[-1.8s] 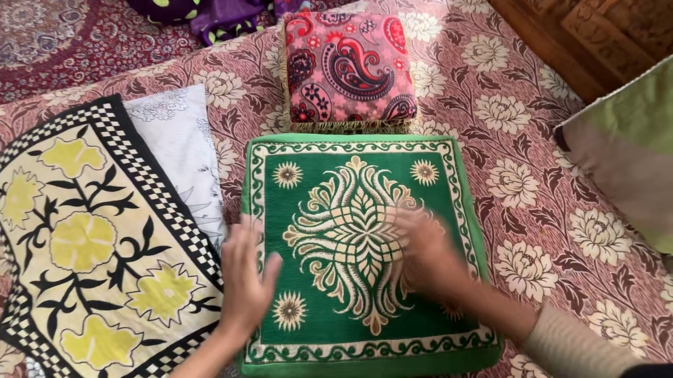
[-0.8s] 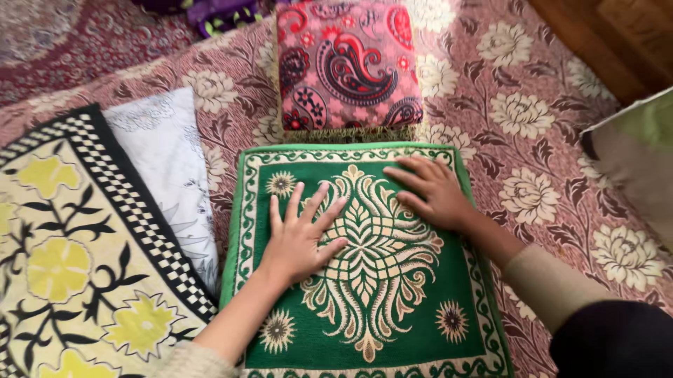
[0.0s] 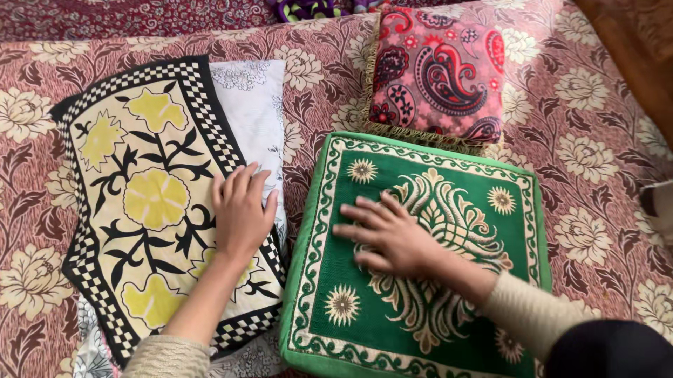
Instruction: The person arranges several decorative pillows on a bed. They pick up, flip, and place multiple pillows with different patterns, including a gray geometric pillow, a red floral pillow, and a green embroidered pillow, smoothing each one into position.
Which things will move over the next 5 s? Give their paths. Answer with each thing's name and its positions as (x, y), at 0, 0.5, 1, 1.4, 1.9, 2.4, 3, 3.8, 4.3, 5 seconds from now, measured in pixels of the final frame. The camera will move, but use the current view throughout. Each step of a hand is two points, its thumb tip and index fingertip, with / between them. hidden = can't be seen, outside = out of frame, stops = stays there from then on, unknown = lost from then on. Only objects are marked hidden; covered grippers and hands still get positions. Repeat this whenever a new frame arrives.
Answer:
left hand: (276, 189)/(267, 169) (274, 198)/(267, 185) (340, 135)/(326, 117) (346, 108)/(338, 108) (376, 116)/(351, 116) (367, 101)/(355, 121) (377, 280)/(390, 236) (413, 269)/(431, 228) (404, 248)/(409, 205) (381, 335)/(393, 285)
right hand: (357, 257)/(337, 226) (338, 162)/(338, 137) (529, 174)/(548, 161) (539, 154)/(542, 162) (518, 146)/(525, 158) (517, 128)/(513, 151) (483, 326)/(456, 299) (456, 312)/(438, 265) (445, 202)/(444, 171) (438, 342)/(413, 301)

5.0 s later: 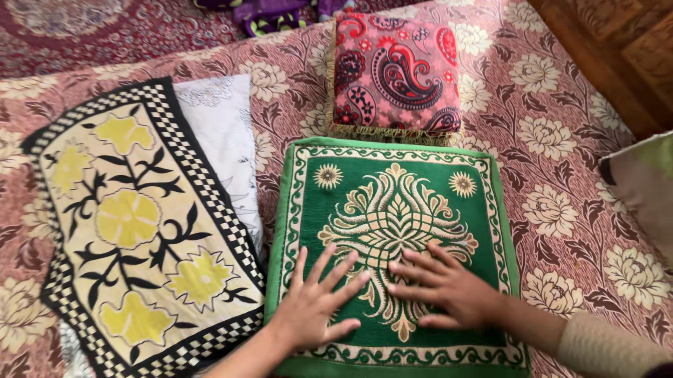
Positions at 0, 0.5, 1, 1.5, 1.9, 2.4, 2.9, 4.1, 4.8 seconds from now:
green embroidered square cushion: (396, 247) (396, 247) (396, 247) (396, 247) (396, 247) (396, 247) (396, 247) (396, 247) (418, 228)
left hand: (360, 323)/(366, 274) (364, 222)/(363, 184) (276, 180)/(270, 165) (262, 196)/(253, 182) (266, 199)/(255, 180) (319, 230)/(310, 198) (327, 261)/(321, 222) (290, 212)/(277, 184) (271, 120)/(273, 98)
right hand: (415, 324)/(389, 288) (407, 200)/(391, 173) (366, 324)/(335, 297) (336, 212)/(317, 188) (329, 181)/(328, 149) (431, 262)/(421, 226) (450, 229)/(445, 220) (337, 233)/(327, 200) (618, 129)/(556, 129)

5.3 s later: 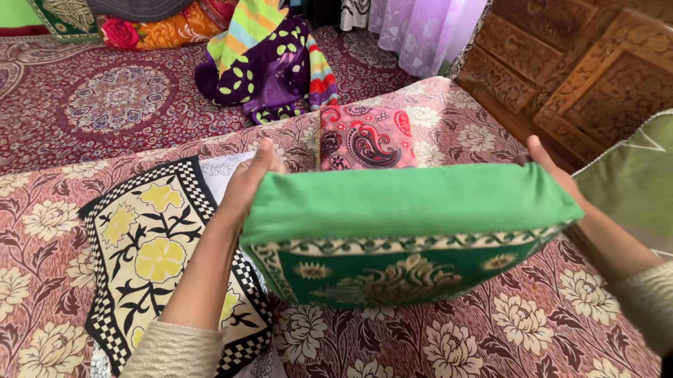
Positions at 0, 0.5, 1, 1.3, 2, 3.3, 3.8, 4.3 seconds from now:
green embroidered square cushion: (405, 239) (392, 236) (385, 222) (395, 235) (399, 231) (413, 221) (421, 227) (428, 236)
left hand: (265, 142)/(275, 176) (247, 163)/(260, 180) (277, 188)/(276, 201) (308, 215)/(305, 220) (305, 281)/(295, 266) (271, 154)/(258, 155) (303, 161)/(283, 159) (339, 176)/(309, 181)
right hand: (537, 141)/(516, 165) (523, 147)/(517, 167) (515, 191)/(484, 200) (486, 220)/(465, 233) (535, 275)/(514, 282) (546, 186)/(555, 173) (548, 189)/(561, 180) (528, 189)/(547, 187)

